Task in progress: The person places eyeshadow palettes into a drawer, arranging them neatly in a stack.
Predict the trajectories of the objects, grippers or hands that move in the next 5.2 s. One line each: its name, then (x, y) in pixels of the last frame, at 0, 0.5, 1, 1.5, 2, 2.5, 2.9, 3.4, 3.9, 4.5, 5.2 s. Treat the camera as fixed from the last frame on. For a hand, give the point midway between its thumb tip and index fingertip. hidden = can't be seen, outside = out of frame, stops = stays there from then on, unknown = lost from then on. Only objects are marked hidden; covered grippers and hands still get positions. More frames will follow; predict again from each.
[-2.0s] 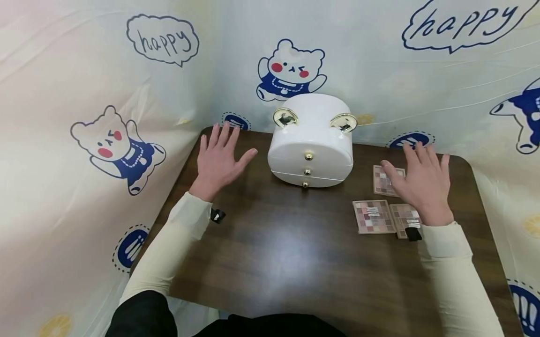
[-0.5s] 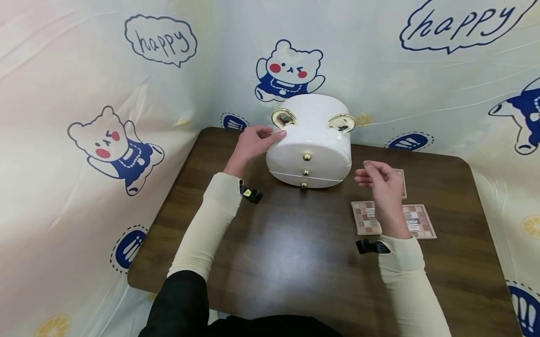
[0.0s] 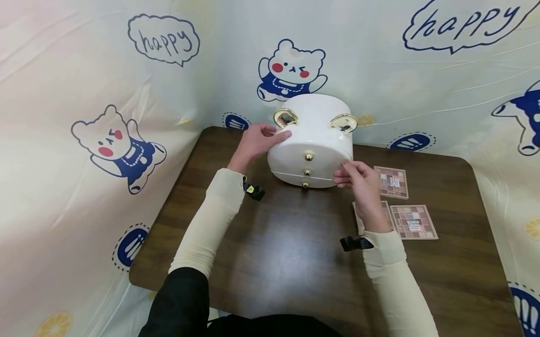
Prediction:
white drawer with gold knob: (310, 155) (310, 155) (310, 155) (309, 154) (309, 158) (307, 163) (306, 167) (308, 173) stops
right hand: (336, 163) (313, 160) (301, 158) (298, 159) (296, 166) (295, 176) (294, 182) (294, 194) (294, 198) (296, 202) (318, 215)

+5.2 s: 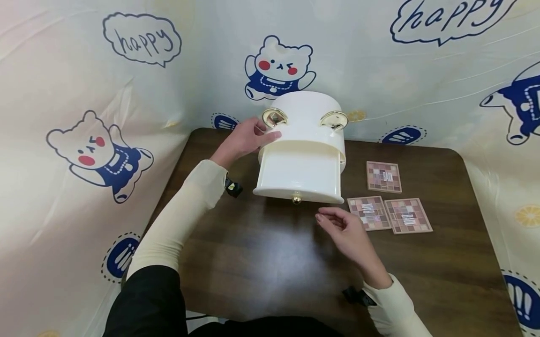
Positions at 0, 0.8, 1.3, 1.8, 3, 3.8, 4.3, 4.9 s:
pink square eyeshadow palette: (408, 215) (408, 215) (408, 215) (407, 216) (418, 214) (402, 190) (375, 175) (331, 172)
right hand: (311, 215) (370, 219) (392, 223) (406, 226) (418, 226) (408, 201) (384, 186) (343, 177)

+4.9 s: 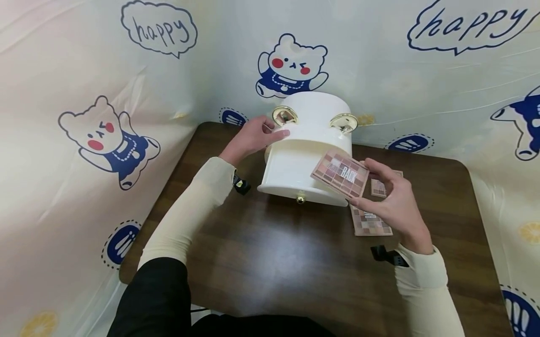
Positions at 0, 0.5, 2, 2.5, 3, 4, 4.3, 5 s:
pink square eyeshadow palette: (341, 173) (319, 171) (307, 170) stops
right hand: (352, 179) (327, 170) (315, 162) (335, 160) (360, 171) (364, 212) (364, 218) (361, 232)

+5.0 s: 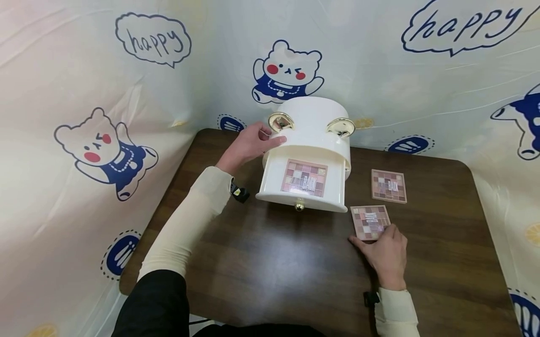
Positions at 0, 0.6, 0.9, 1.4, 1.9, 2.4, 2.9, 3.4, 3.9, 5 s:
pink square eyeshadow palette: (371, 223) (371, 222) (370, 220) (377, 211) (383, 199) (373, 187) (344, 183) (314, 178) (306, 175) (310, 174)
right hand: (362, 236) (366, 233) (370, 228) (379, 218) (388, 206) (378, 196) (350, 189) (320, 180) (311, 175) (372, 173)

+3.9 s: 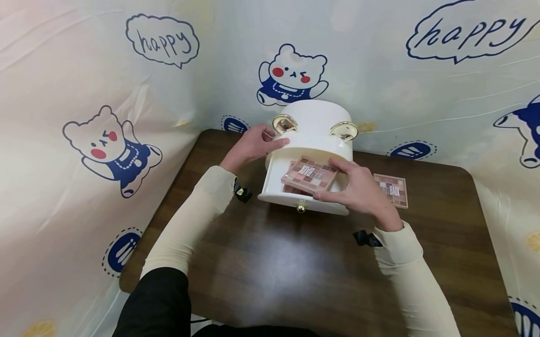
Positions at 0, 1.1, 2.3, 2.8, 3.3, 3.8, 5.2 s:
pink square eyeshadow palette: (391, 191) (391, 191) (391, 191) (392, 188) (392, 189) (401, 180) (388, 160)
right hand: (314, 177) (375, 176) (382, 192) (381, 196) (383, 199) (393, 188) (390, 169)

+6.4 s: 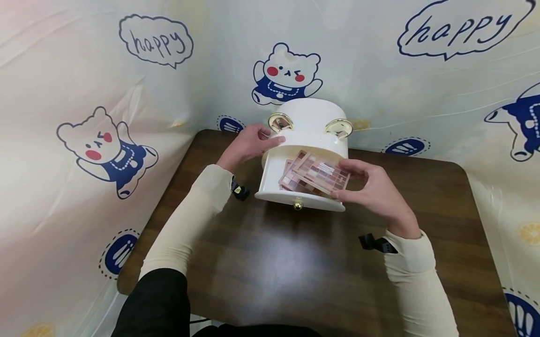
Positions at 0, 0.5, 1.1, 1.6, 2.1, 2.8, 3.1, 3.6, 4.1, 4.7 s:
pink square eyeshadow palette: (321, 173) (312, 175) stops
right hand: (328, 178) (319, 176) (313, 173) (317, 170) (327, 176) (308, 209) (299, 213) (288, 213) (288, 212) (289, 206)

